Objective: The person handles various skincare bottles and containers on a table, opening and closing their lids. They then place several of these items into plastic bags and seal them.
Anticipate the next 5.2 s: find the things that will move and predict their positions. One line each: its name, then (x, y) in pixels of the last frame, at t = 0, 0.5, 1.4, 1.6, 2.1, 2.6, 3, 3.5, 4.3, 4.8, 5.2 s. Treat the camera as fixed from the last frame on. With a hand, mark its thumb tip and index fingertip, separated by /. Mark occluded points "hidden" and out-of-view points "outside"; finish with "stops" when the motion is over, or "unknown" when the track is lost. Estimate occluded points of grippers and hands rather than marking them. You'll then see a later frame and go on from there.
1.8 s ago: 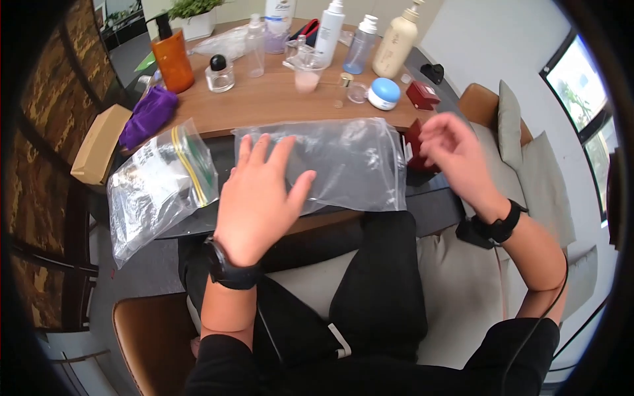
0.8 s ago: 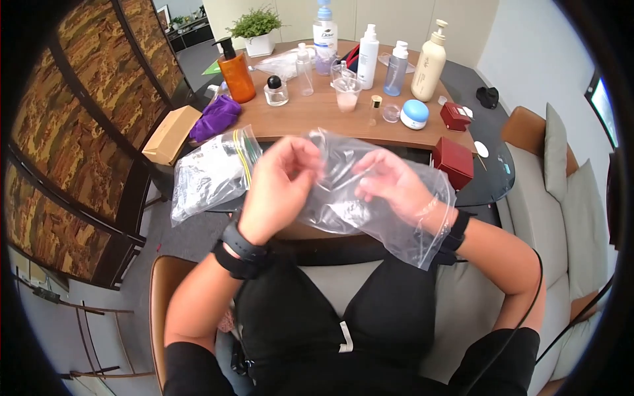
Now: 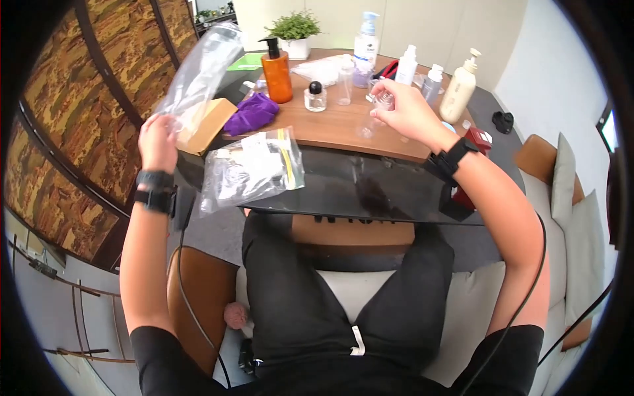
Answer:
plain clear plastic bag: (201, 79) (234, 88) (218, 95) stops
clear capless bottle: (375, 116) (357, 110) (345, 108) stops
zip bag with yellow and green seal: (253, 168) (253, 168) (264, 160) (268, 156) (269, 162) (267, 158) (268, 159) (269, 159) (273, 165) stops
wide clear jar with white lid: hidden hidden hidden hidden (304, 128) (331, 107) stops
left hand: (166, 119)/(163, 114) (204, 88)/(201, 88) (252, 192)/(237, 152) (259, 191)/(251, 154) (253, 195)/(251, 158) (251, 194)/(250, 159) (252, 194)/(251, 160) (253, 194)/(251, 161) (261, 197)/(262, 165) (258, 198)/(259, 164) (255, 197)/(256, 166)
right hand: (376, 114)/(377, 97) (354, 103)/(351, 86) (312, 166)/(308, 154) (292, 162)/(284, 137) (317, 137)/(315, 112) (330, 109)/(334, 90) (337, 107)/(336, 88) (316, 136)/(313, 132) (297, 189)/(287, 165) (311, 171)/(295, 151) (312, 166)/(295, 148)

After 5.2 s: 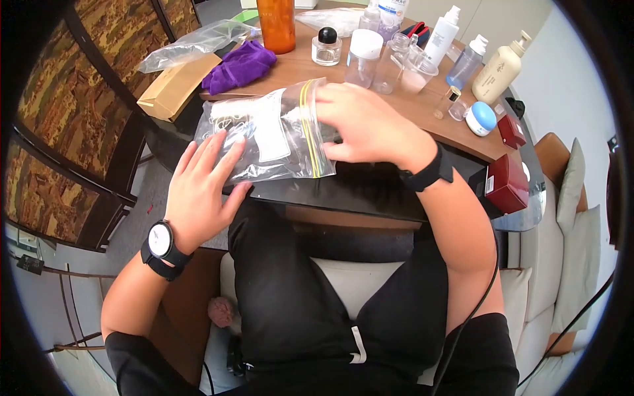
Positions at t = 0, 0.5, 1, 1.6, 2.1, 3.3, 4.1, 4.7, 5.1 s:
zip bag with yellow and green seal: (267, 134) (252, 127) (252, 126) (252, 126) (253, 127) (272, 139) (247, 139) (242, 143) (240, 141)
short clear bottle with white cap: hidden (334, 65) (326, 58) stops
frosted bottle with metallic cap: hidden hidden hidden hidden hidden hidden (326, 54) (292, 49) (293, 51)
left hand: (238, 183)/(239, 139) (232, 183)/(225, 140) (233, 183)/(227, 139) (233, 182)/(227, 137) (233, 182)/(228, 138) (239, 192)/(248, 142) (247, 197)/(225, 147) stops
right hand: (322, 140)/(298, 114) (329, 77)/(345, 36) (323, 65)/(325, 21) (310, 86)/(307, 59) (309, 97)/(312, 80) (296, 178)/(297, 140) (332, 68)/(344, 37) (287, 39)/(283, 25) (291, 38)/(287, 24)

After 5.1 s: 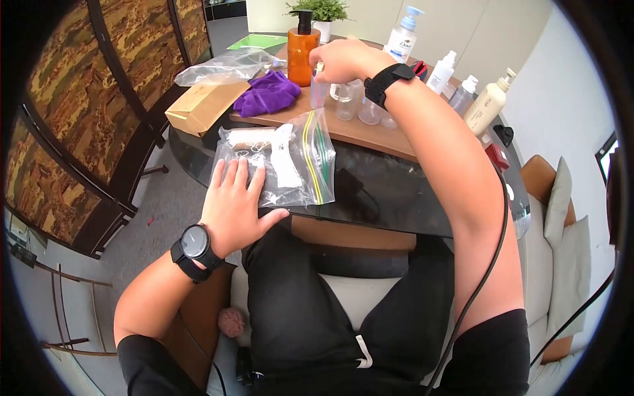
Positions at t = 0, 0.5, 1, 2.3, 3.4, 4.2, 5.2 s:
zip bag with yellow and green seal: (277, 160) (280, 160) (300, 159) (311, 155) (310, 159) (308, 158) (314, 156)
gold pump bottle: (258, 138) (258, 138) (277, 135) (341, 131) (407, 112) (444, 124) (446, 124)
left hand: (283, 211)/(258, 166) (285, 207)/(263, 171) (272, 187)/(277, 180) (271, 192)/(274, 183) (274, 198)/(278, 187) (273, 199)/(277, 187) (267, 194)/(280, 185)
right hand: (321, 76)/(316, 63) (326, 154)/(327, 148) (323, 171)/(313, 140) (350, 123)/(346, 120) (399, 106)/(405, 74) (439, 111)/(450, 101) (375, 131)/(376, 128)

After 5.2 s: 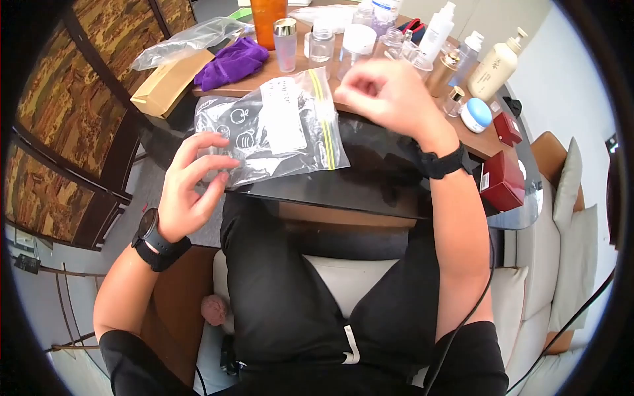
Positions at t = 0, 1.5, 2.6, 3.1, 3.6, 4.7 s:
zip bag with yellow and green seal: (272, 127) (315, 155) (251, 134) (254, 137) (262, 137) (153, 7)
slim clear bottle: hidden (282, 165) (461, 23) (436, 92) (429, 85) hidden
left hand: (218, 177)/(231, 165) (235, 185)/(246, 170) (166, 134)/(167, 146) (170, 134)/(171, 149) (179, 139)/(177, 151) unknown
right hand: (347, 89)/(350, 86) (311, 163)/(299, 151) (446, 34)/(469, 16) (431, 76)/(441, 61) (432, 73)/(439, 62) (462, 40)/(466, 46)

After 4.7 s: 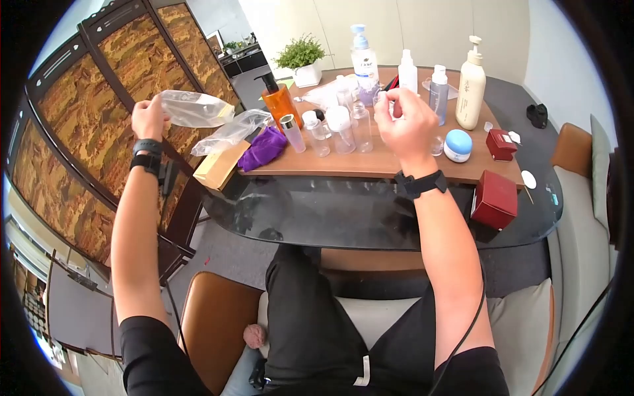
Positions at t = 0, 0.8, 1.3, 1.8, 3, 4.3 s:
zip bag with yellow and green seal: (196, 109) (237, 113) stops
large dark red box: (494, 200) (494, 200) (494, 200) (487, 199) (496, 105) (480, 114)
left hand: (158, 94)/(156, 105) (211, 111)/(193, 135) (349, 173)/(343, 164) (401, 175)/(400, 168) (383, 160)/(383, 157) (381, 150)/(380, 148)
right hand: (385, 96)/(390, 100) (381, 103)/(386, 106) (393, 68)/(404, 72) (487, 221)/(487, 175) (492, 106)/(505, 99) (419, 141)/(425, 132)

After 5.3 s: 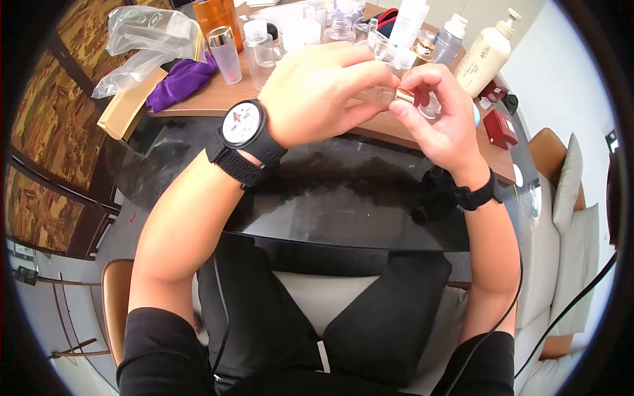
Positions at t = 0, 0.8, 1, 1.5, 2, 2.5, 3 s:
small glass vial: (374, 95) (368, 92) (370, 93) (368, 84) (372, 70) stops
small gold cap: (405, 96) (401, 94) (403, 95) (403, 84) (414, 75) stops
left hand: (376, 102)/(386, 84) (376, 106)/(386, 80) (380, 105)/(386, 78) (378, 91)/(377, 73) (370, 68)/(375, 54) (379, 89)/(381, 66) (377, 88)/(373, 67)
right hand: (392, 103)/(405, 85) (397, 99)/(405, 70) (393, 107)/(398, 87) (406, 103)/(412, 100) (412, 94)/(420, 85) (407, 91)/(413, 68) (410, 85)/(419, 53)

